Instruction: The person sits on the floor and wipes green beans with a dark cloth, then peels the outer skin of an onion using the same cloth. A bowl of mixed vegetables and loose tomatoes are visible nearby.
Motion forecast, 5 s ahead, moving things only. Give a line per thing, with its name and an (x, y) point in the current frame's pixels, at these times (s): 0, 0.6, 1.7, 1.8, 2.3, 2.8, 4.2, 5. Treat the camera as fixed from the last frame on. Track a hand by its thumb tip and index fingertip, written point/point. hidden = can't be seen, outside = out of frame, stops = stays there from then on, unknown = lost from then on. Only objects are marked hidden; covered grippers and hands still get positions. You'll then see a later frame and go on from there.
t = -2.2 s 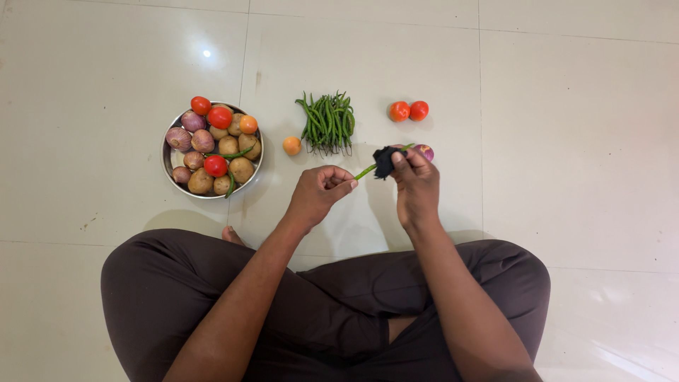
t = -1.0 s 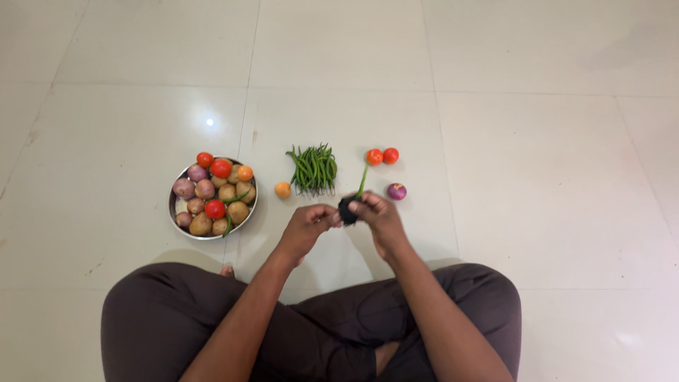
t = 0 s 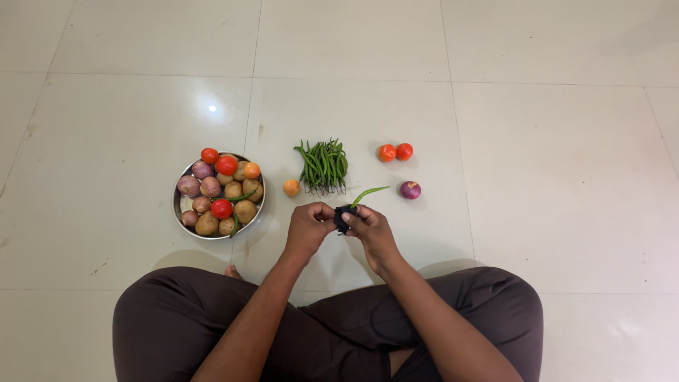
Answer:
dark cloth: (343, 219) (370, 193) (345, 212) (345, 212) (388, 185) (350, 211) (400, 182) (379, 191)
light green bean: (358, 198) (360, 205) (359, 192) (359, 192) (367, 209) (363, 199) hidden hidden
small orange tomato: (291, 187) (291, 187) (291, 187) (291, 187) (291, 187) (291, 187) hidden (277, 176)
left hand: (340, 222)/(336, 220) (344, 222)/(333, 224) (339, 219)/(338, 223) (337, 219)/(338, 223) (345, 223)/(343, 227) (342, 222)/(337, 222) (299, 170)/(288, 170) (281, 178)/(277, 164)
right hand: (346, 216)/(343, 215) (378, 191)/(372, 190) (349, 210)/(343, 210) (347, 208)/(343, 210) (397, 179)/(390, 181) (357, 205)/(353, 203) (407, 176)/(403, 175) (387, 184)/(384, 181)

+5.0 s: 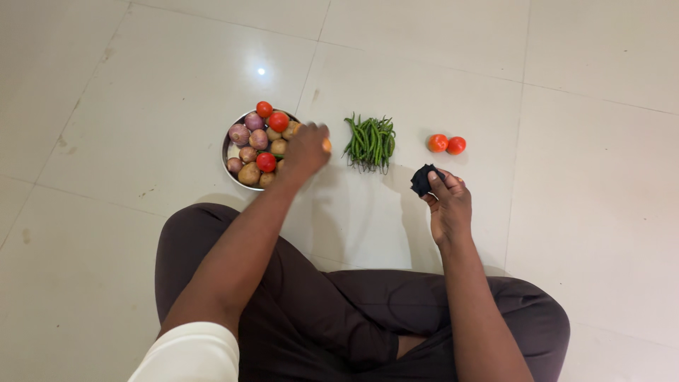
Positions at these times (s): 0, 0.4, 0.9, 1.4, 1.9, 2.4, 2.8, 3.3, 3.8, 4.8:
dark cloth: (422, 179) (430, 178) (432, 179) (432, 176) (428, 178) (426, 177) (401, 186) (370, 190) (412, 173) (382, 184)
small orange tomato: (325, 145) (301, 140) (270, 134) stops
long green bean: hidden hidden hidden hidden hidden hidden (305, 171) (367, 209) (373, 179) (343, 163)
short green bean: (278, 180) (278, 180) (278, 180) (278, 180) (278, 180) (302, 164) (320, 152) (375, 185) (431, 169) (398, 176)
left hand: (325, 150)/(325, 136) (276, 141)/(280, 130) (293, 150)/(296, 153) (284, 149)/(282, 143) (275, 152)/(272, 144) (276, 149)/(274, 147) (288, 147)/(287, 154) (353, 182)/(353, 187) (352, 174)/(357, 174) (357, 186)/(358, 181)
right hand: (433, 174)/(430, 171) (441, 173)/(437, 170) (443, 175)/(438, 170) (442, 172)/(439, 167) (437, 174)/(433, 170) (435, 173)/(431, 170) (408, 183)/(404, 177) (375, 197)/(373, 177) (417, 172)/(418, 162) (390, 184)/(390, 172)

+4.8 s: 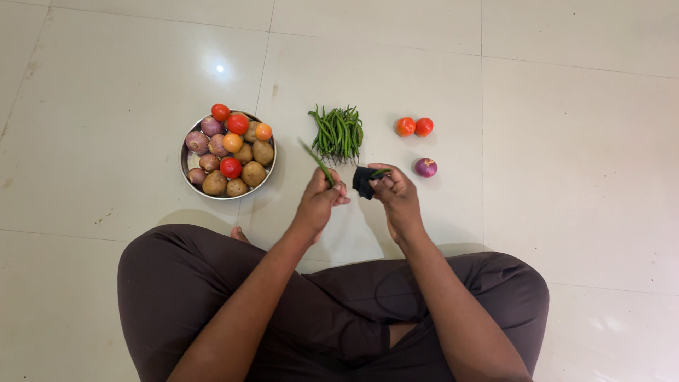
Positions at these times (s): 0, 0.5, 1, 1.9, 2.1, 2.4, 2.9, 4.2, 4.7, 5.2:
dark cloth: (364, 181) (359, 185) (361, 188) (369, 183) (361, 186) (390, 167) (360, 195) (374, 183) (355, 194) (353, 194)
long green bean: (320, 163) (350, 170) (334, 172) (349, 171) (341, 172) (331, 172) (338, 173) (357, 182) (344, 173) (342, 173)
short green bean: (380, 174) (370, 180) (358, 170) (362, 186) (369, 180) (358, 171) (360, 173) (365, 190) (366, 176) (367, 179)
left hand: (337, 186)/(338, 181) (356, 190)/(352, 187) (353, 188)/(350, 185) (356, 193)/(354, 196) (353, 195)/(349, 192) (352, 191)/(347, 188) (350, 190)/(346, 187) (357, 199)/(348, 198) (351, 191)/(351, 191) (351, 193)/(348, 195)
right hand: (372, 182)/(371, 168) (365, 187)/(357, 175) (366, 186)/(357, 176) (376, 182)/(371, 174) (364, 187)/(358, 184) (397, 170)/(393, 166) (370, 187)/(354, 176) (384, 174)/(379, 171) (362, 186)/(355, 182) (361, 186)/(354, 182)

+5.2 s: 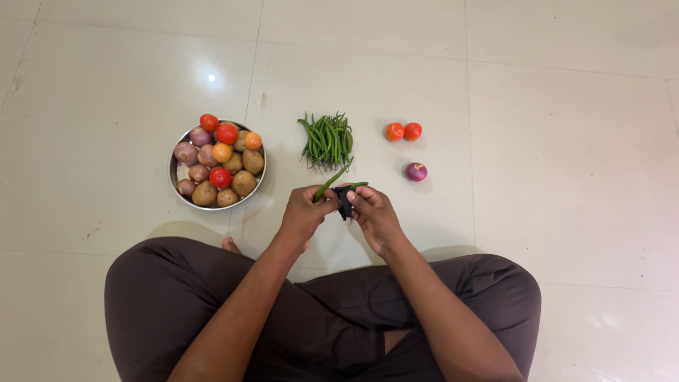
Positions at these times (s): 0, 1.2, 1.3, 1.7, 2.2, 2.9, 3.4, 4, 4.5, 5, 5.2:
dark cloth: (344, 201) (342, 205) (350, 201) (386, 173) (394, 168) (354, 184) (355, 191) (361, 186) (342, 198) (398, 164) (379, 171)
long green bean: (332, 180) (339, 187) (342, 189) (323, 161) (323, 143) (338, 166) (372, 175) (372, 178) (366, 181) (358, 171) (345, 157)
left hand: (342, 200)/(338, 202) (339, 206)/(336, 204) (343, 210)/(340, 207) (331, 177)/(323, 177) (333, 152)/(314, 157) (332, 187)/(338, 178) (341, 197)/(338, 190) (343, 202)/(339, 202) (337, 203)/(332, 199) (335, 194)/(330, 194) (328, 187)/(326, 187)
right hand: (351, 193)/(344, 189) (348, 195)/(343, 197) (358, 189)/(352, 191) (397, 165)/(391, 165) (408, 160)/(397, 160) (371, 182)/(356, 175) (364, 185)/(359, 181) (367, 183)/(363, 180) (347, 196)/(345, 200) (410, 163)/(404, 163) (391, 171)/(389, 171)

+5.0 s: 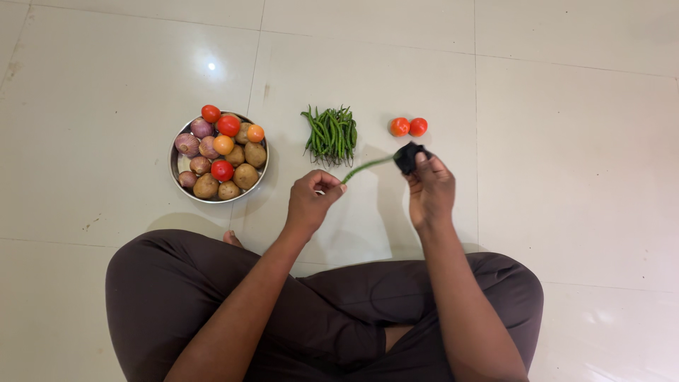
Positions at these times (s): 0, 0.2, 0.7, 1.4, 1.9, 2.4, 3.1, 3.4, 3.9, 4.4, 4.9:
dark cloth: (408, 158) (388, 165) (353, 197) (364, 181) (349, 181) (355, 182) (368, 175) (406, 156) (349, 187) (373, 172) (372, 174)
long green bean: (367, 164) (354, 150) (371, 162) (356, 151) (369, 171) (379, 171) (378, 172) (375, 175) (377, 173) (377, 173) (369, 178)
left hand: (344, 188)/(338, 188) (336, 180)/(334, 180) (350, 194)/(351, 196) (341, 182)/(344, 184) (341, 183)/(338, 184) (347, 196)/(343, 195) (349, 196)/(347, 198) (347, 195)/(346, 197) (341, 195)/(338, 195) (349, 196)/(342, 195) (342, 197)/(333, 195)
right hand: (421, 158)/(414, 158) (401, 166)/(398, 165) (359, 183)/(347, 179) (384, 175)/(366, 167) (361, 189)/(354, 167) (367, 182)/(370, 166) (378, 174)/(377, 165) (416, 157)/(416, 148) (352, 190)/(349, 179) (380, 172)/(378, 163) (380, 170)/(376, 166)

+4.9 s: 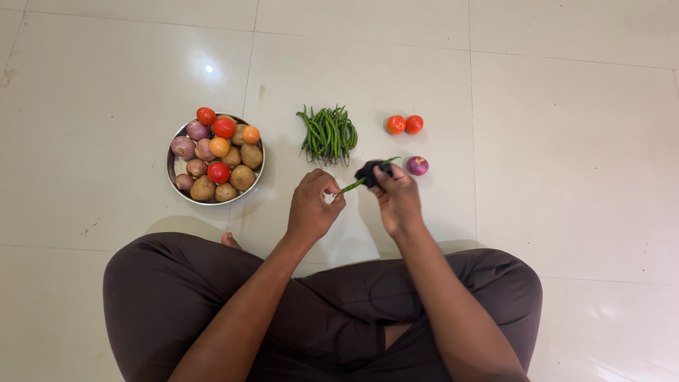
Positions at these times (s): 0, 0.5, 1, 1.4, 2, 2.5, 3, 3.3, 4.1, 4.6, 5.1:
dark cloth: (371, 173) (394, 158) (360, 180) (352, 187) (376, 175) (408, 160) (416, 156) (409, 160) (358, 179) (355, 178) (351, 177)
long green bean: (368, 177) (353, 151) (373, 167) (369, 162) (370, 186) (328, 173) hidden hidden hidden hidden hidden
left hand: (341, 196)/(332, 196) (336, 182)/(332, 180) (346, 197)/(347, 199) (340, 190)/(344, 196) (354, 204)/(357, 203) (333, 168)/(323, 171) (325, 147)/(310, 152) (223, 134)/(210, 141) (309, 152)/(299, 141) (338, 184)/(331, 169) (341, 183)/(337, 174)
right hand: (379, 169)/(375, 165) (401, 161)/(399, 150) (369, 175)/(364, 169) (358, 183)/(352, 178) (380, 171)/(377, 165) (415, 155)/(413, 151) (425, 153)/(421, 148) (423, 156)/(415, 148) (367, 177)/(368, 167) (360, 179)/(363, 165) (361, 181)/(362, 175)

